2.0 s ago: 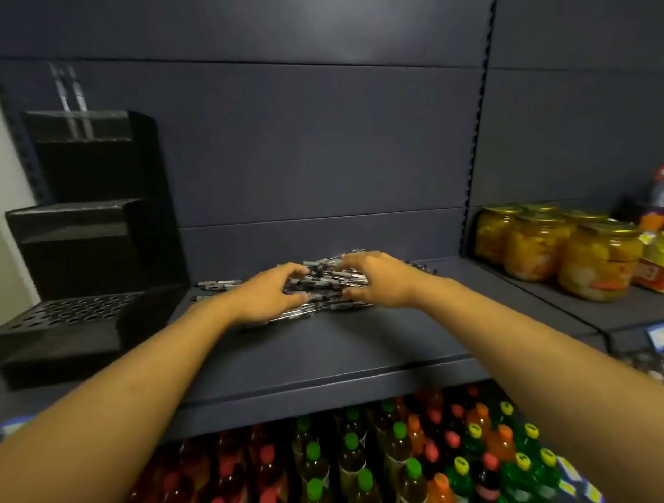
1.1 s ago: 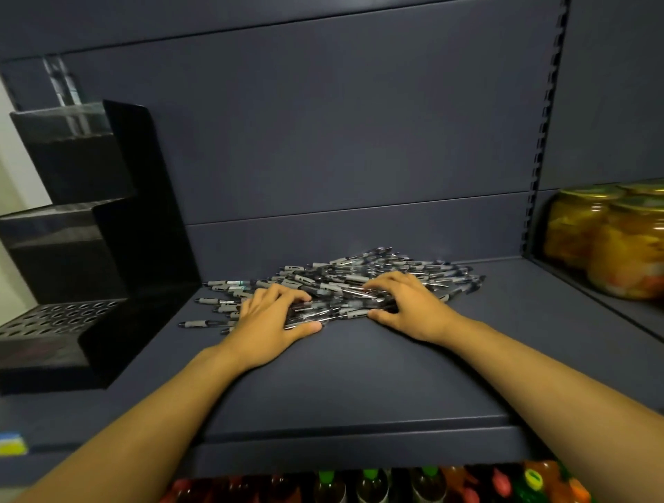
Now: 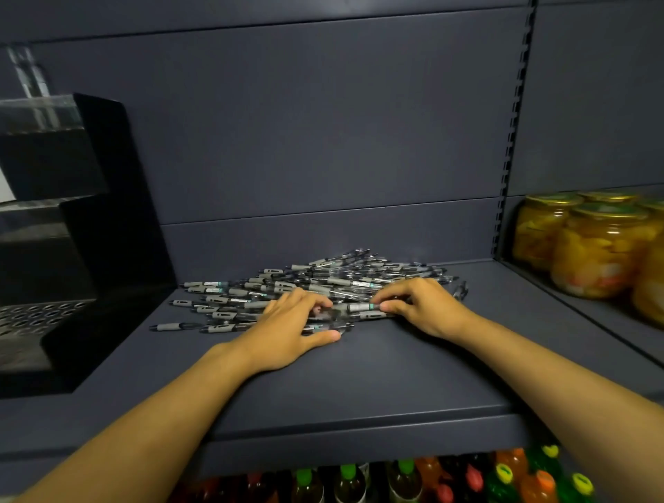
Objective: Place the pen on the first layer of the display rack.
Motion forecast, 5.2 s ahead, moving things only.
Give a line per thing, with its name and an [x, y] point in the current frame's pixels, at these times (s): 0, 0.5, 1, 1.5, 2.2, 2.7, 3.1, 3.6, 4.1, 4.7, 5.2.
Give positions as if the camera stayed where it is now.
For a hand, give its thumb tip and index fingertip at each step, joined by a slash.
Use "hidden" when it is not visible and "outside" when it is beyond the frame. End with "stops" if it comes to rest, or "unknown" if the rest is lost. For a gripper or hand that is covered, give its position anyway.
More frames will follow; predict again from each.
bunch of gel pens: hidden hidden [379, 315] [377, 310] [379, 307] [322, 229] [345, 248] [369, 251] [369, 266] [358, 245] [262, 216]
left hand: [340, 330]/[334, 300] [385, 330]/[375, 297] [385, 331]/[369, 301] [383, 328]/[368, 309] [383, 320]/[378, 300] [336, 223]/[336, 221] [354, 250]/[359, 235] [372, 252]/[383, 242] [374, 262]/[378, 252] [373, 238]/[371, 228] [282, 189]/[300, 195]
right hand: [380, 305]/[371, 301] [382, 297]/[367, 291] [412, 305]/[402, 306] [422, 286]/[414, 289] [424, 285]/[416, 284] [383, 259]/[373, 257] [320, 252]/[330, 221] [340, 239]/[348, 230] [342, 253]/[354, 221] [348, 232]/[353, 205] [284, 187]/[273, 175]

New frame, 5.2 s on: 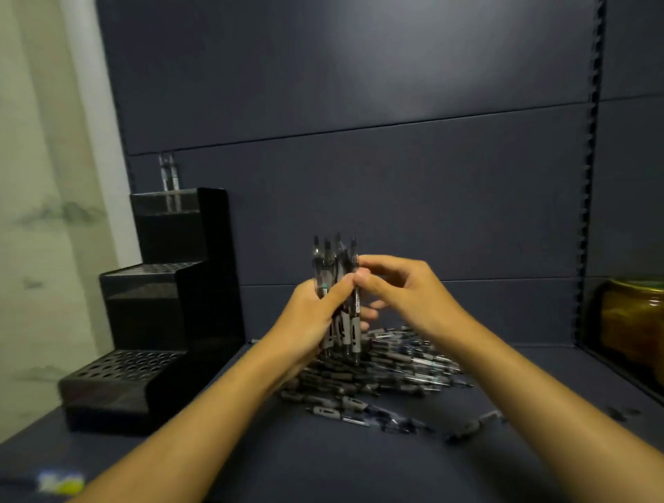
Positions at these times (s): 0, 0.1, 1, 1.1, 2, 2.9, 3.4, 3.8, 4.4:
bunch of gel pens: [336, 296] [316, 291] [117, 207] [115, 212] [120, 218] [124, 222] [123, 200] [120, 206] [106, 218]
grey-grip gel pen: hidden [336, 296] [155, 197] [162, 183] [190, 158] [196, 179] [184, 179] [174, 179] [156, 179]
grey-grip gel pen: hidden hidden hidden hidden hidden hidden [143, 195] [146, 172] [209, 153]
left hand: [356, 274]/[370, 277] [332, 269]/[348, 273] [123, 188]/[143, 188] [121, 196]/[141, 196] [124, 198]/[140, 194] [131, 204]/[144, 200] [126, 178]/[142, 174] [125, 184]/[146, 184] [112, 197]/[134, 194]
right hand: [357, 273]/[349, 261] [336, 260]/[324, 254] [135, 177]/[150, 155] [141, 166]/[156, 145] [176, 146]/[189, 134] [181, 170]/[197, 177] [124, 164]/[134, 171] [129, 148]/[136, 156] [193, 136]/[206, 135]

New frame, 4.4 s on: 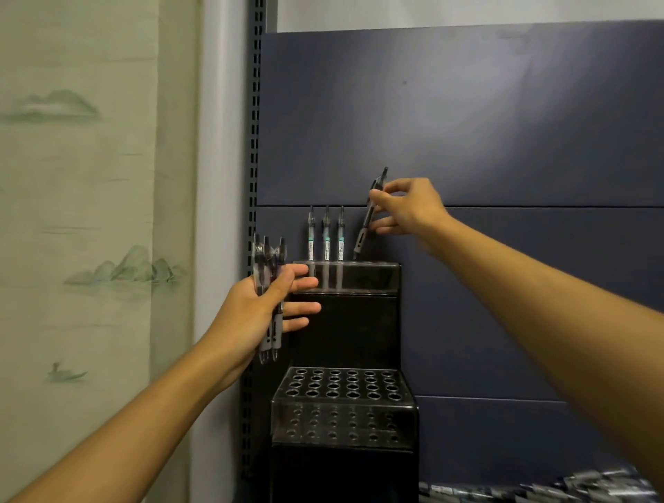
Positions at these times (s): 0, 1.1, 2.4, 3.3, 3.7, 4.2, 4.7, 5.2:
bunch of gel pens: [269, 298] [298, 285] [292, 296] [315, 285] hidden hidden hidden hidden
grey-grip gel pen: [370, 213] hidden [354, 246] stops
grey-grip gel pen: hidden [310, 287] [370, 229] hidden hidden [367, 247] stops
grey-grip gel pen: hidden hidden hidden [323, 287] [352, 253] [403, 200] [384, 230] [381, 246]
grey-grip gel pen: hidden hidden hidden hidden [327, 293] [285, 298] [278, 300] [279, 299]
left hand: [291, 268]/[308, 264] [322, 257]/[338, 252] [319, 273]/[339, 270] [345, 266]/[361, 257] [355, 260]/[377, 258] [314, 279]/[334, 272] [309, 280]/[328, 275] [310, 278]/[329, 273]
right hand: [370, 192]/[376, 191] [314, 238]/[313, 246] [368, 205]/[370, 207] [326, 245]/[323, 243] [350, 214]/[345, 226] [408, 169]/[407, 172] [379, 207]/[382, 206] [372, 227]/[380, 235]

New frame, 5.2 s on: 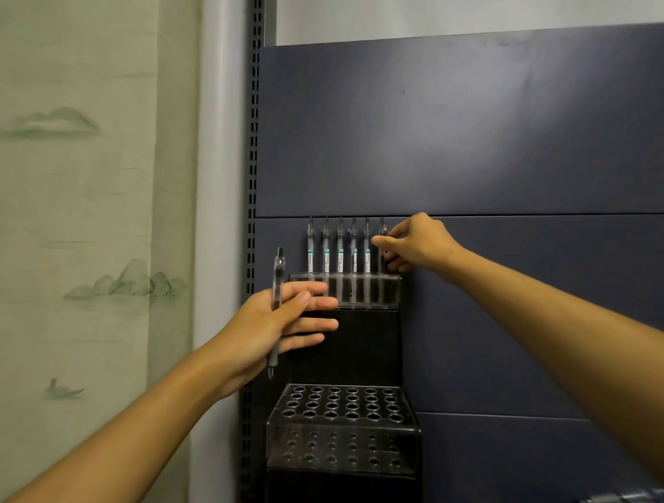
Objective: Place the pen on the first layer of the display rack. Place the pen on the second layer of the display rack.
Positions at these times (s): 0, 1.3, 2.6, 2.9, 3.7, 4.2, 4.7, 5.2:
grey-grip gel pen: [276, 313] [329, 201] [312, 245] [308, 244] [312, 256] stops
left hand: [307, 292]/[327, 286] [256, 311]/[273, 302] [259, 327]/[277, 319] [261, 329]/[278, 321] [338, 311]/[351, 293] outside outside outside
right hand: [372, 237]/[381, 245] [332, 182]/[334, 182] [305, 225]/[315, 235] [299, 225]/[312, 234] [350, 269]/[349, 258] [648, 449]/[631, 429] outside outside

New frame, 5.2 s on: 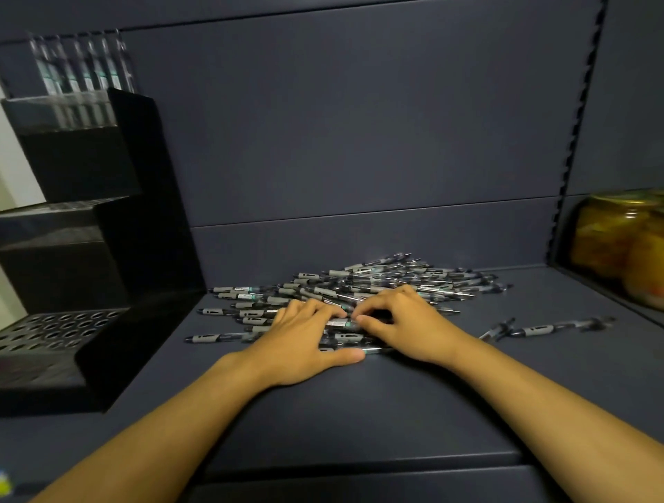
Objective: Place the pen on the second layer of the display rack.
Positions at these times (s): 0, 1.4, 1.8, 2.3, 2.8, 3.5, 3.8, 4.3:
bunch of gel pens: [348, 334] [382, 304] [363, 234] [383, 237] [354, 226] [348, 248] [338, 241] [346, 269]
left hand: [364, 351]/[349, 310] [368, 324]/[357, 317] [375, 244]/[375, 237] [386, 268]/[390, 243] [364, 247]/[375, 231] [363, 262]/[374, 256] [353, 244]/[368, 245] [354, 281]/[367, 273]
right hand: [356, 316]/[347, 316] [418, 239]/[410, 241] [391, 221]/[377, 207] [354, 240]/[361, 231] [330, 230]/[338, 222] [324, 254]/[330, 244] [309, 249]/[319, 230] [319, 273]/[328, 268]

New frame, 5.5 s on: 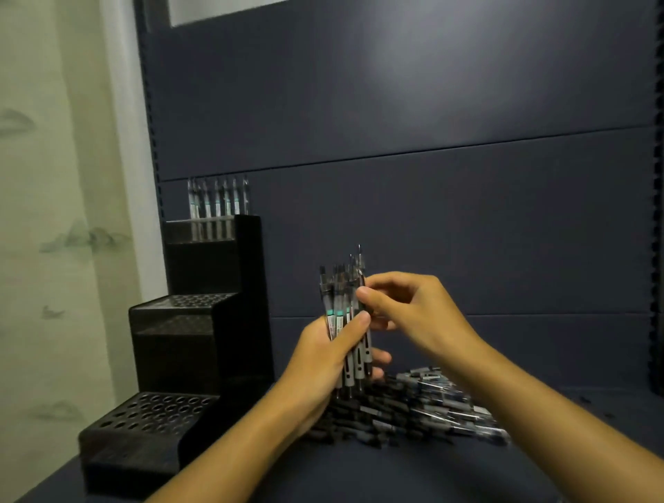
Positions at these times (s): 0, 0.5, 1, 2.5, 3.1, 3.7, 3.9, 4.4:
bunch of gel pens: [345, 327] [221, 255] [122, 244] [121, 256] [136, 240] [126, 258] stops
grey-grip gel pen: [364, 309] [217, 238] [117, 203] [185, 205] [136, 204] stops
grey-grip gel pen: hidden hidden hidden hidden [155, 232] [212, 164] [215, 176] [218, 199]
left hand: [367, 311]/[382, 309] [232, 237]/[255, 235] [131, 227]/[150, 227] [129, 244]/[147, 245] [148, 225]/[166, 224] [140, 245]/[153, 242] [137, 247]/[151, 243] [140, 245]/[152, 236]
right hand: [359, 290]/[358, 290] [239, 218]/[236, 215] [147, 188]/[155, 188] [194, 199]/[211, 204] [149, 212]/[157, 221] [202, 151]/[215, 150] [204, 166]/[216, 163] [209, 187]/[222, 197]

